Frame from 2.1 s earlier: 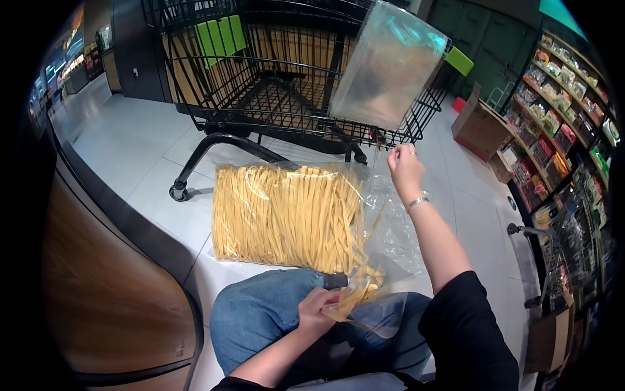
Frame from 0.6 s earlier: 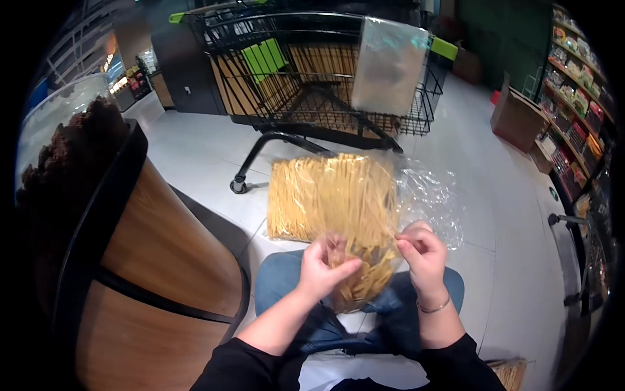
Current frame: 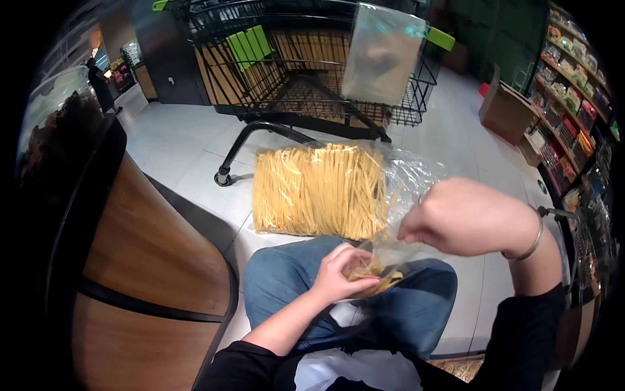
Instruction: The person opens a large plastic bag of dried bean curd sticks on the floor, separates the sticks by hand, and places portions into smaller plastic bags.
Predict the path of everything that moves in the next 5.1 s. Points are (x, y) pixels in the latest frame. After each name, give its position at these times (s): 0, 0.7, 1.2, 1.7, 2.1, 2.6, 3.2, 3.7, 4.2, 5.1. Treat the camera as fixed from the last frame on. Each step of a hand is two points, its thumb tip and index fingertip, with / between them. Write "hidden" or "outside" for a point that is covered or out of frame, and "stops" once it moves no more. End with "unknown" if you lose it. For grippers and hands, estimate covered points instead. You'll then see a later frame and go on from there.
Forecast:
small clear bag of bean curd sticks: (376, 274) (368, 288) (359, 297) (376, 283) (377, 265) (364, 272) (367, 285) (369, 287) (366, 287) (369, 282)
left hand: (376, 277)/(367, 253) (385, 295)/(376, 263) (374, 291)/(375, 277) (377, 276)/(377, 260) (353, 244)/(362, 235) (342, 246)/(351, 247) (341, 267)/(349, 268) (377, 273)/(377, 261) (373, 278)/(370, 264) (374, 247)/(370, 244)
right hand: (416, 231)/(422, 228) (402, 286)/(379, 281) (389, 292)/(385, 289) (395, 275)/(394, 272) (427, 206)/(424, 196) (407, 242)/(405, 231) (408, 257)/(394, 263) (374, 265)/(377, 255) (379, 266)/(383, 258) (389, 249)/(397, 249)

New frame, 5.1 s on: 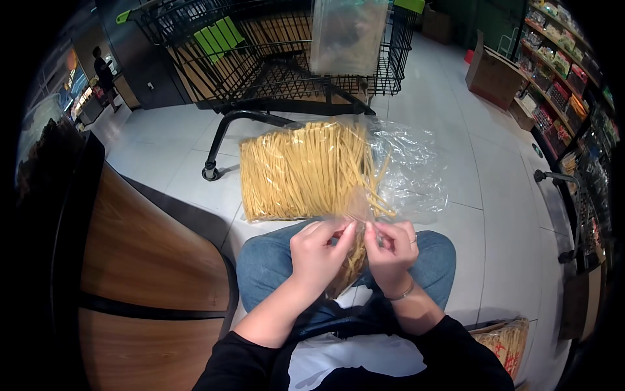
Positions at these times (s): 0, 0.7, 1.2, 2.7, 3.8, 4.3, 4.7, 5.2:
small clear bag of bean curd sticks: (350, 262) (343, 268) (347, 263) (345, 263) (348, 265) (342, 271) (344, 277) (347, 289)
gold twist tie: hidden hidden (368, 233) (349, 228) (354, 233) (353, 243) hidden hidden
left hand: (352, 223)/(347, 221) (353, 231)/(346, 228) (356, 241)/(355, 235) (345, 227)/(337, 225) (347, 231)/(347, 224) (348, 247)/(356, 219) (347, 255)/(360, 244) (363, 275)/(371, 274)
right hand: (368, 224)/(376, 223) (358, 238)/(357, 229) (365, 246)/(360, 231) (356, 225)/(363, 228) (357, 234)/(361, 222) (354, 242)/(351, 234) (349, 242)/(342, 239) (358, 276)/(336, 265)

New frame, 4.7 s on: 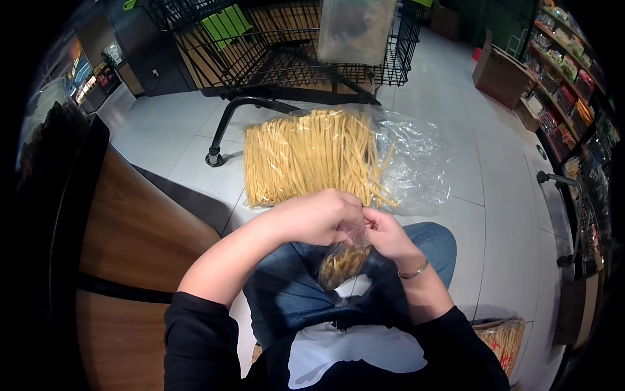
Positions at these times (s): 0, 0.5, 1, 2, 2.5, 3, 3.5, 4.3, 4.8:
small clear bag of bean curd sticks: (345, 261) (347, 273) (359, 263) (333, 281) (332, 270) (333, 268) (331, 263) stops
gold twist tie: hidden hidden hidden hidden (357, 215) (332, 220) (333, 224) (333, 222) (336, 230)
left hand: (349, 238)/(362, 227) (365, 257)/(373, 256) (351, 231)/(346, 212) (339, 224)/(331, 220) (334, 220)/(325, 217) (331, 224)/(322, 214) (331, 227)/(323, 216) (330, 223)/(325, 213) (333, 224)/(326, 218)
right hand: (351, 227)/(345, 223) (359, 261)/(337, 249) (347, 236)/(353, 228) (336, 246)/(350, 243) (383, 194)/(372, 189) (340, 214)/(332, 208) (338, 221)/(332, 218) (339, 221)/(334, 216) (343, 229)/(341, 227)

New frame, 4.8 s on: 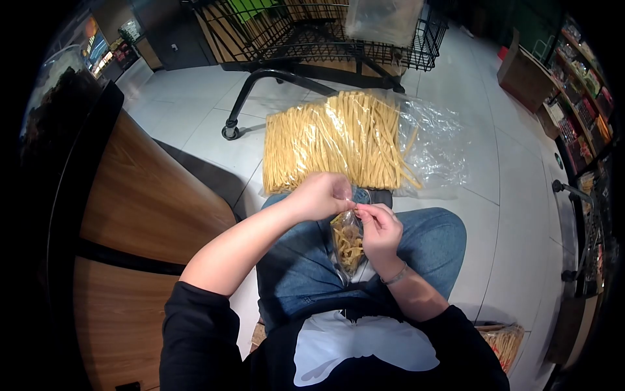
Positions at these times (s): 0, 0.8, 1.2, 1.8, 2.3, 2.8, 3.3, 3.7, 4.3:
small clear bag of bean curd sticks: (349, 242) (350, 249) (351, 248) (353, 249) (357, 248) (355, 251) stops
gold twist tie: (354, 208) (348, 218) (353, 217) (360, 217) (365, 219) (361, 228) (359, 235) (364, 233) (369, 231)
left hand: (352, 202)/(345, 195) (355, 206)/(353, 201) (355, 204)/(350, 205) (353, 207)/(349, 203) (361, 218)/(353, 215) (360, 218)/(354, 212) (358, 220)/(355, 215) (365, 222)/(359, 216) (364, 224)/(356, 216)
right hand: (362, 207)/(361, 205) (357, 225)/(356, 219) (356, 226)/(356, 221) (363, 218)/(365, 214) (371, 219)/(378, 216) (366, 225)/(368, 221) (367, 235)/(368, 231) (364, 241)/(368, 239) (370, 224)/(370, 223)

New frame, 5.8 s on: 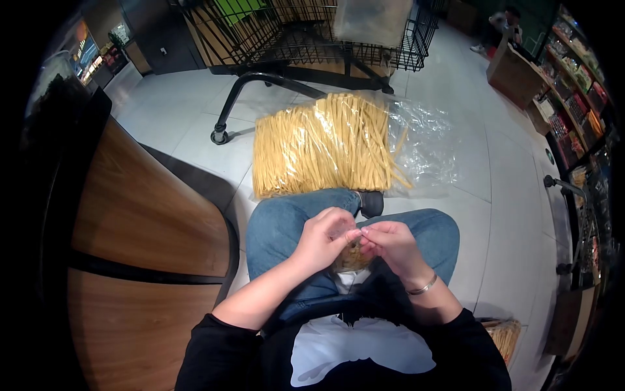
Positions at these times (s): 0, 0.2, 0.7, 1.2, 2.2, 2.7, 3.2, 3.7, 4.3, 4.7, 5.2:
small clear bag of bean curd sticks: (352, 256) (356, 262) (362, 261) (360, 257) (364, 258) (360, 257) (355, 248) (355, 252) (359, 252) (359, 256) (362, 256)
gold twist tie: (360, 232) (362, 233) (366, 235) (371, 238) hidden hidden (373, 234) (373, 238) (379, 231) stops
left hand: (357, 230)/(350, 222) (363, 245)/(364, 236) (370, 245)/(368, 236) (371, 227)/(365, 222) (372, 243)/(371, 233) (371, 235)/(365, 225) (367, 214)/(359, 207) (373, 229)/(363, 217) (375, 230)/(364, 216) (376, 232)/(369, 218) (378, 231)/(371, 221)
right hand: (367, 226)/(361, 232) (373, 234)/(365, 240) (377, 242)/(373, 242) (383, 244)/(383, 244) (384, 240)/(375, 244) (386, 248)/(386, 240) (389, 231)/(379, 244) (381, 228)/(374, 236) (386, 227)/(389, 223) (387, 229)/(378, 238) (386, 239)/(390, 240)

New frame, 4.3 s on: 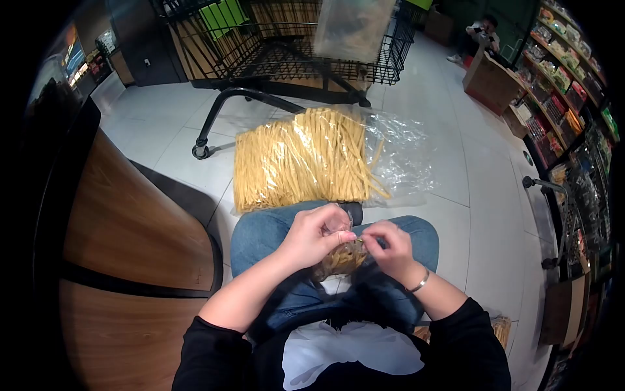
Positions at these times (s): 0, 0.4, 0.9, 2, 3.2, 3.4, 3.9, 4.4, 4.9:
small clear bag of bean curd sticks: (341, 259) (342, 263) (345, 263) (365, 241) (460, 266) (449, 270) stops
gold twist tie: (358, 238) (356, 243) (358, 242) hidden (488, 267) (474, 264) hidden hidden hidden
empty clear plastic bag: (353, 25) (353, 25) (353, 25) (353, 25) (353, 25) (353, 25) (353, 25) (355, 13) outside
left hand: (355, 236)/(344, 224) (356, 238)/(348, 225) (357, 237)/(350, 228) (374, 228)/(342, 145) (344, 234)/(343, 232) (352, 236)/(352, 234) (315, 214)/(315, 212) (286, 226)/(291, 227) (295, 225)/(293, 219)
right hand: (365, 233)/(367, 229) (366, 234)/(358, 243) (365, 244)/(370, 244) (398, 238)/(401, 210) (491, 264)/(490, 265) (486, 272)/(489, 272) (467, 121)/(461, 118) outside outside

